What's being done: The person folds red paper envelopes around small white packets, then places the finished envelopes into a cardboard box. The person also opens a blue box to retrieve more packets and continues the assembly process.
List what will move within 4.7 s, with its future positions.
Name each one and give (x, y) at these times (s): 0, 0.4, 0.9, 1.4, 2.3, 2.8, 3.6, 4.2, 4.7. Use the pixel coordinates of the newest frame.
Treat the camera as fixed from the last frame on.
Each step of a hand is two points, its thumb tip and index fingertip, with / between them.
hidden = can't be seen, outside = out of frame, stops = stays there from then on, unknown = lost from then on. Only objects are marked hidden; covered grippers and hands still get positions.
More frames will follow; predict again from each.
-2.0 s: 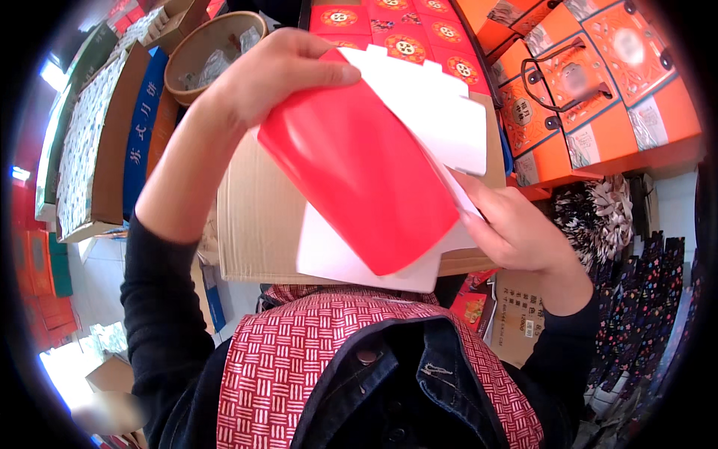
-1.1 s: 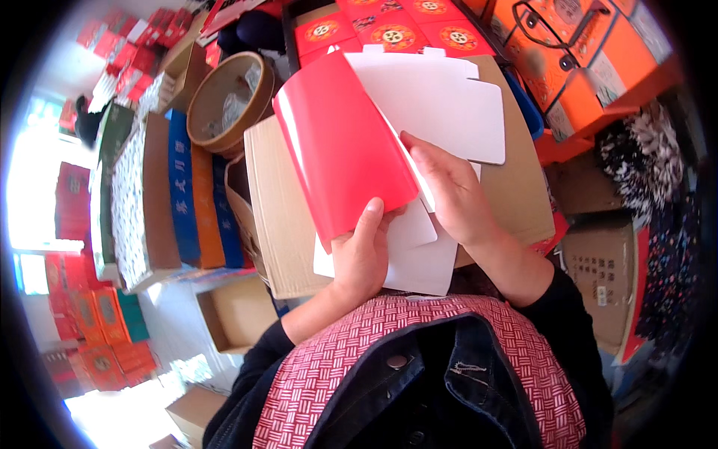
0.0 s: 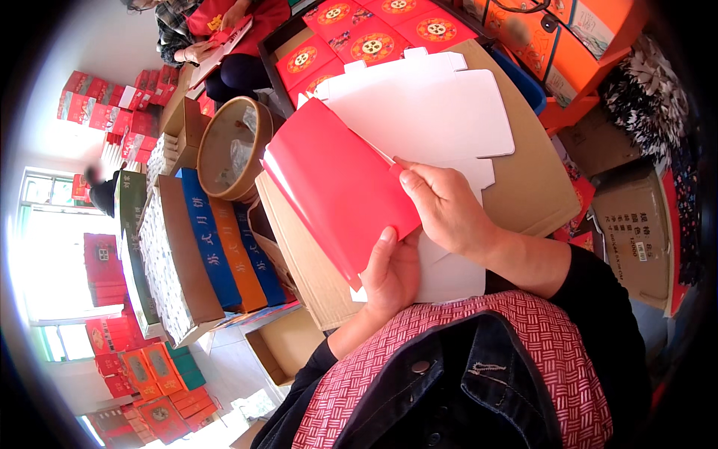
red paper box envelope: (340, 189) (334, 191) (335, 192) (345, 190) (394, 183) (408, 200) (415, 212) (420, 212) (426, 208)
left hand: (386, 230)/(380, 195) (389, 226)/(382, 194) (394, 229)/(385, 195) (398, 229)/(386, 195) (429, 249)/(428, 208) (366, 207)/(298, 164) (349, 166)/(342, 136) (334, 153)/(352, 138) (336, 149)/(355, 133)
right hand: (403, 173)/(396, 163) (412, 198)/(396, 163) (417, 207)/(398, 174) (426, 198)/(409, 179) (408, 189)/(397, 152) (435, 203)/(429, 156) (443, 126)/(415, 96) (443, 106)/(418, 113) (459, 94)/(422, 116)

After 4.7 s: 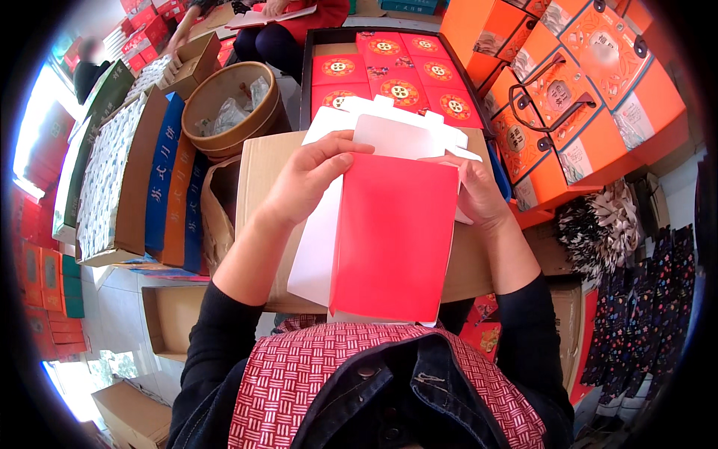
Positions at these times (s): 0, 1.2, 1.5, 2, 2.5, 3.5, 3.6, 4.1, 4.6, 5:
left hand: (352, 152)/(369, 149) (373, 158)/(374, 133) (363, 157)/(369, 140) (369, 154)/(379, 150) (377, 156)/(391, 151) (376, 160)/(371, 125) (375, 160)/(368, 126) (381, 168)/(374, 136) (365, 160)/(365, 149) (370, 159)/(371, 153)
right hand: (462, 161)/(422, 164) (434, 170)/(434, 140) (432, 158)/(422, 150) (423, 157)/(409, 152) (403, 154)/(392, 154) (397, 152)/(392, 146) (396, 156)/(393, 150) (405, 156)/(400, 151) (411, 125)/(402, 123) (448, 155)/(441, 158)

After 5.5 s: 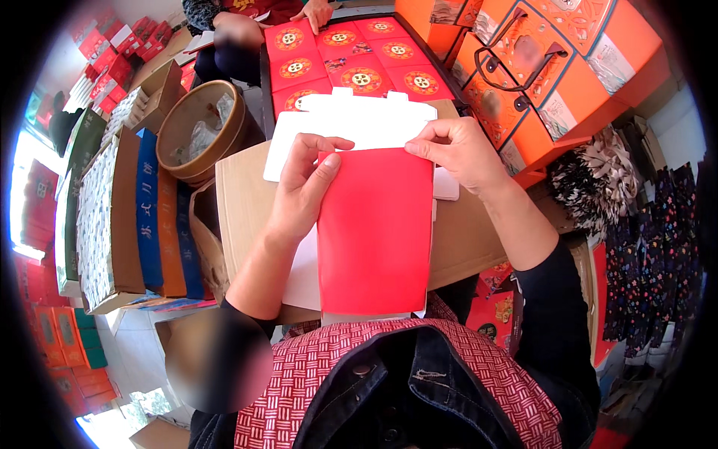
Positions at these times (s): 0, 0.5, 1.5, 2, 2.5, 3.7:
red paper box envelope: (376, 230) (373, 227) (301, 221) (233, 174) (142, 354) (168, 259)
small white packet: hidden hidden hidden hidden (102, 285) (150, 258)
left hand: (336, 157)/(334, 155) (327, 151)/(324, 151) (230, 154)/(248, 161) (170, 231)/(203, 217) (164, 387)/(162, 366) (166, 318)/(175, 290)
right hand: (409, 145)/(410, 152) (433, 157)/(418, 141) (395, 117)/(391, 111) (404, 111)/(398, 115) (102, 271)/(102, 269) (92, 287)/(83, 285)

